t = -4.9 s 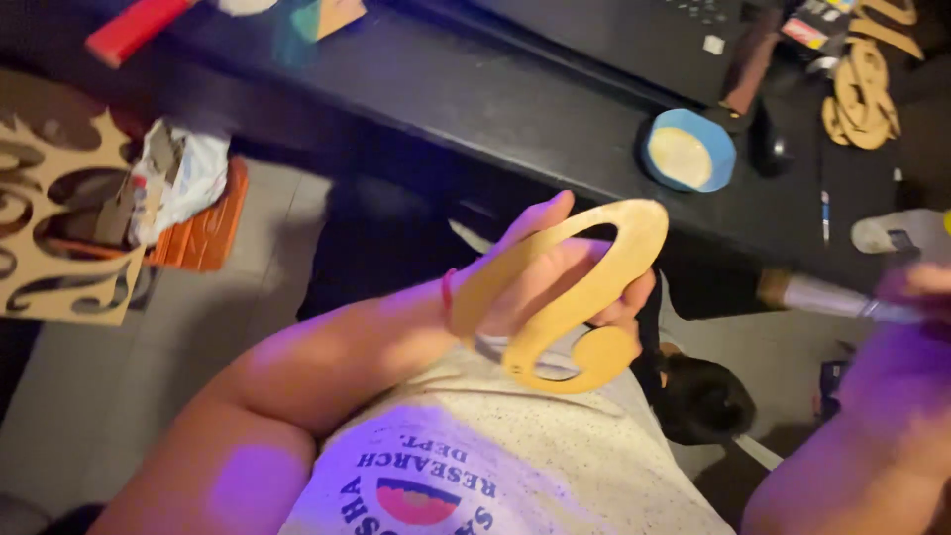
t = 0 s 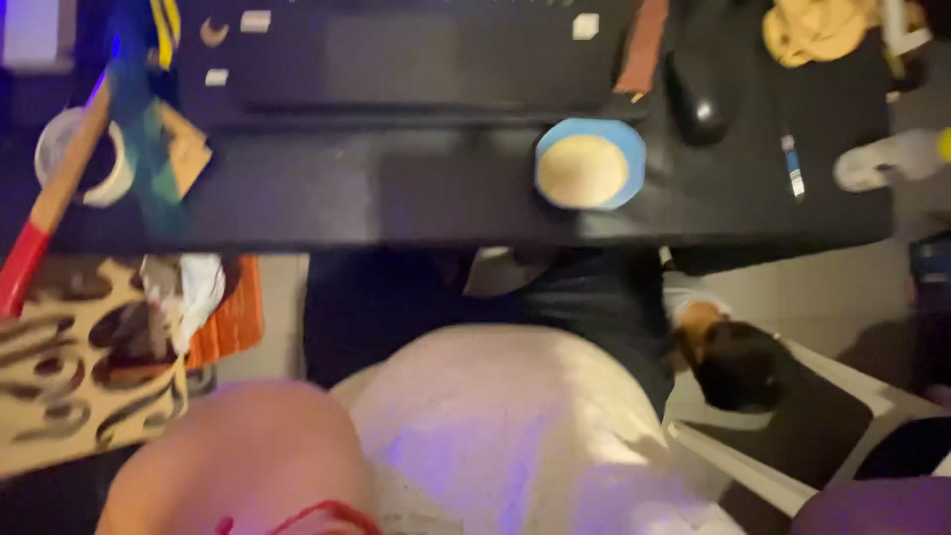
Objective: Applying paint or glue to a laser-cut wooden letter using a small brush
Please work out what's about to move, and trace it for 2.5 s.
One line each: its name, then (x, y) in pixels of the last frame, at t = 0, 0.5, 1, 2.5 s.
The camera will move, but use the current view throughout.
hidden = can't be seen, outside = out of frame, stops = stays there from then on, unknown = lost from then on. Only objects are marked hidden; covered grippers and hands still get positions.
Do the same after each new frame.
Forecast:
small paintbrush with dark handle: hidden outside hidden (865, 473)
laser-cut wooden letter with small hole: (817, 25) (817, 25) (817, 25) (626, 344)

